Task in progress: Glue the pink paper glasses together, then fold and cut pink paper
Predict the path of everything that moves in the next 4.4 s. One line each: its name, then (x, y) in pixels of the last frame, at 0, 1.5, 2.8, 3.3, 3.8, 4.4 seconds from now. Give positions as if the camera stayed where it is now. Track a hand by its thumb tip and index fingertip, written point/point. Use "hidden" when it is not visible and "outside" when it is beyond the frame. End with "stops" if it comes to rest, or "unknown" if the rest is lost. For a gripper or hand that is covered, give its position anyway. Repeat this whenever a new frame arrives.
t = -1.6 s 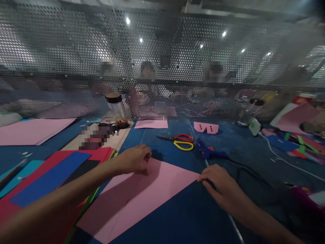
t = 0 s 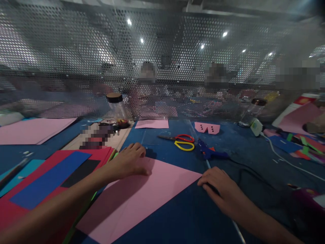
large folded pink paper sheet: (140, 193) (138, 191) (138, 190) (136, 192) (149, 185) (151, 185)
left hand: (151, 172)/(144, 159) (149, 171)/(144, 160) (147, 168)/(149, 159) (146, 158)/(146, 158) (137, 149)/(128, 151) (137, 153)/(135, 153)
right hand: (206, 184)/(199, 186) (206, 185)/(199, 188) (206, 186)/(199, 189) (207, 185)/(200, 189) (200, 182)/(196, 180) (183, 180)/(183, 170)

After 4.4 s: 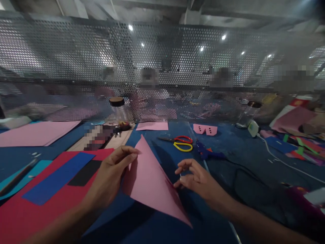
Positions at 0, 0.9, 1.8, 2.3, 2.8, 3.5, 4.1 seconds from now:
large folded pink paper sheet: (151, 182) (163, 189) (159, 180) (159, 179) (159, 176) (159, 177) (157, 168)
left hand: (138, 153)/(137, 153) (138, 162)/(136, 165) (138, 176)/(144, 172) (134, 181)/(139, 180) unknown
right hand: (180, 177)/(180, 168) (181, 173)/(179, 165) (192, 179)/(181, 172) (197, 182)/(184, 179) (198, 184)/(185, 180) (200, 186)/(187, 182) (190, 181)/(189, 185)

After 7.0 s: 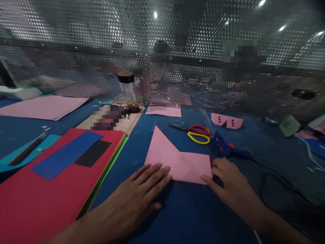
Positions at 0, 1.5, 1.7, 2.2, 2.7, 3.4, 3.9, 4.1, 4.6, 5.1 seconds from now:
right hand: (205, 174)/(211, 181) (203, 174)/(212, 183) (204, 175)/(212, 182) (204, 175)/(212, 183) (204, 175)/(212, 181) (203, 186)/(193, 181) (184, 189)/(176, 183) (184, 190)/(176, 184) (185, 198)/(185, 188) (199, 195)/(196, 189)

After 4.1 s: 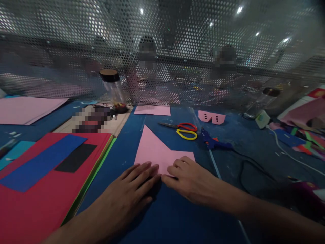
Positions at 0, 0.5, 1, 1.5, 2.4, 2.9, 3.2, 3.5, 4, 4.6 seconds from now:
left hand: (151, 195)/(162, 175) (151, 195)/(163, 176) (151, 194)/(163, 176) (151, 195)/(163, 177) (155, 179)/(163, 173) (164, 172)/(164, 169) (161, 173)/(164, 169) (156, 173)/(162, 162) (146, 172)/(156, 156) (139, 172)/(145, 163)
right hand: (173, 184)/(166, 180) (174, 191)/(174, 182) (187, 187)/(185, 182) (196, 185)/(192, 181) stops

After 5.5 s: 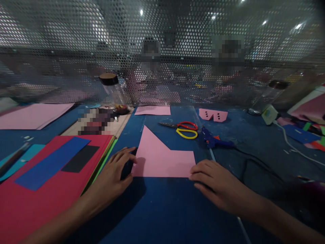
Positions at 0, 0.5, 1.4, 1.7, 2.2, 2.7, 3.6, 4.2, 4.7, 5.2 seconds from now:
left hand: (132, 171)/(136, 164) (129, 172)/(136, 166) (143, 189)/(164, 178) (144, 188)/(164, 179) (145, 186)/(165, 177) (150, 187)/(165, 178) (158, 172)/(164, 166) (144, 172)/(154, 164) (131, 169)/(140, 162) (130, 156)/(140, 148)
right hand: (197, 185)/(190, 182) (198, 185)/(189, 182) (178, 187)/(169, 182) (174, 183)/(167, 179) (188, 183)/(179, 181) (202, 184)/(198, 184) (199, 185)/(191, 180) stops

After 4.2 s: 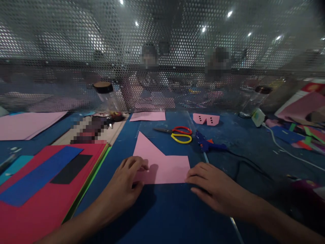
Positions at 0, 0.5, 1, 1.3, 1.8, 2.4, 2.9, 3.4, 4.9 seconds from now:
large folded pink paper sheet: (154, 163) (154, 164) (154, 164) (154, 165) (150, 168) (140, 176) (166, 194) (171, 205) (163, 203)
left hand: (138, 180)/(149, 171) (125, 178)/(135, 169) (124, 164)/(135, 155) (147, 157)/(159, 148) (151, 151)/(152, 153) (142, 147)/(140, 147) (169, 169)/(175, 162) (175, 180)/(182, 177) (128, 194)/(139, 183)
right hand: (194, 191)/(185, 186) (194, 190)/(185, 185) (194, 190)/(184, 185) (194, 192)/(185, 187) (194, 186)/(187, 184) (199, 165)/(194, 154) (199, 173)/(187, 159) (195, 180)/(187, 163) (192, 167)/(186, 165)

